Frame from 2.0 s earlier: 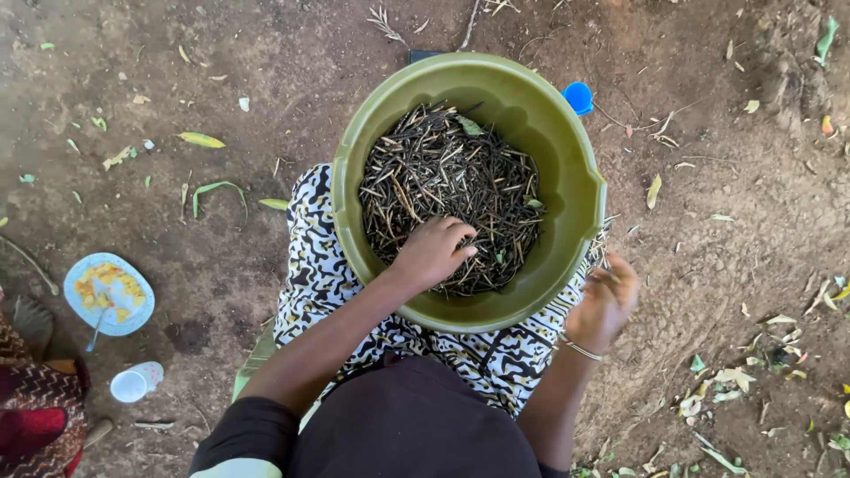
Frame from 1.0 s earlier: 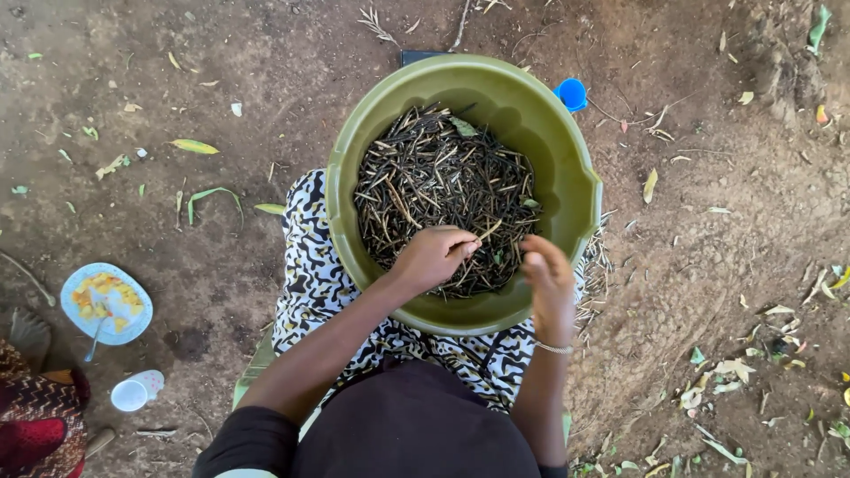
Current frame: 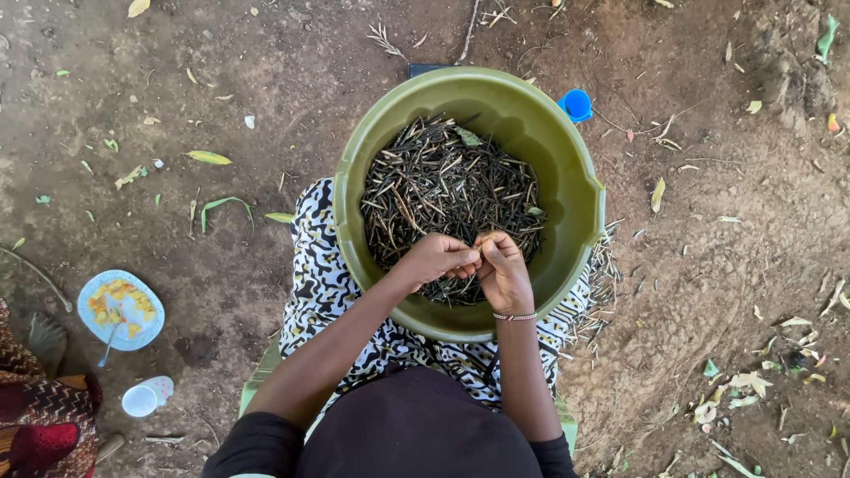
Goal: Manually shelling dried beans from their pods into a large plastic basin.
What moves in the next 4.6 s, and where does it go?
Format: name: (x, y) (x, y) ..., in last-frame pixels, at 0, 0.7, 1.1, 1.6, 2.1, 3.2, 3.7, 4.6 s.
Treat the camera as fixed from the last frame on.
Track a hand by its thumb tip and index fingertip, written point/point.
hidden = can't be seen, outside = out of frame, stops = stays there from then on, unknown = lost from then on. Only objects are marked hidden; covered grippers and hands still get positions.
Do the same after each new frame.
pale dried bean pod: (478, 248) (477, 246) (474, 245) (478, 254) (478, 243) (488, 237) (485, 231) (491, 243)
left hand: (478, 254)/(479, 260) (475, 251)/(479, 240) (468, 244)/(473, 234) (463, 243)/(467, 228) (460, 237)/(471, 234) (474, 252)/(471, 246) (467, 240)/(470, 248) (472, 241)/(477, 240)

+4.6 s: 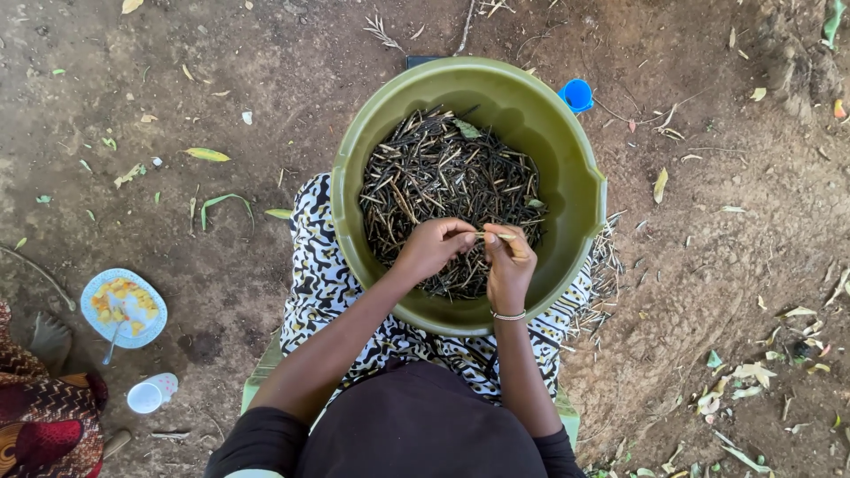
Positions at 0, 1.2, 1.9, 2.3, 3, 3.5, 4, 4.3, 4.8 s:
pale dried bean pod: (491, 236) (556, 273) hidden hidden hidden hidden hidden hidden hidden
left hand: (473, 235)/(478, 234) (464, 238)/(468, 231) (463, 297)/(451, 296) (457, 275)/(445, 280) (483, 255)/(484, 258) (481, 250)/(484, 255) (486, 258)/(487, 266) (487, 253)/(487, 255) (481, 254)/(478, 248)
right hand: (487, 232)/(487, 225) (583, 267)/(579, 252) (615, 295)/(619, 285) (483, 266)/(484, 261) (507, 234)/(501, 234) (499, 240)/(496, 235) (497, 243)/(494, 240) (497, 242)/(497, 237) (486, 239)/(495, 245)

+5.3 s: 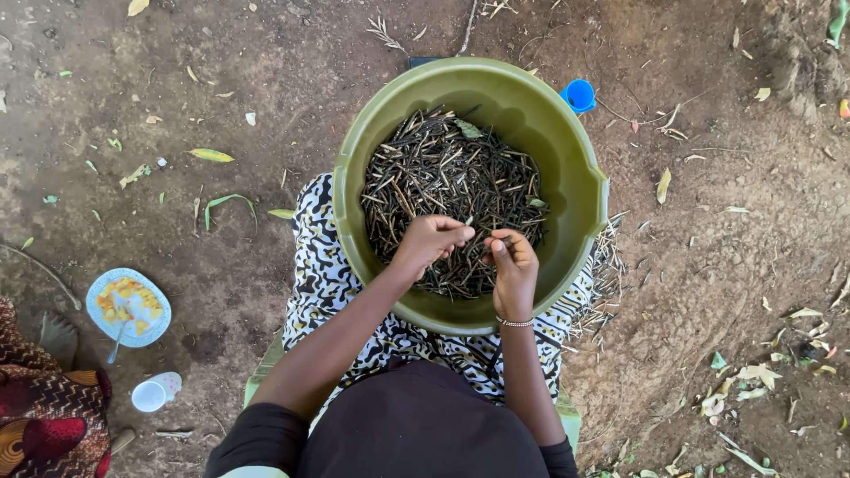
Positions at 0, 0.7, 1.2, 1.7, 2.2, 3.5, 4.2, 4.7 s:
left hand: (470, 233)/(468, 230) (475, 241)/(475, 241) (469, 230)/(470, 229) (468, 239)/(468, 236) (482, 258)/(478, 250) (474, 250)/(471, 251) stops

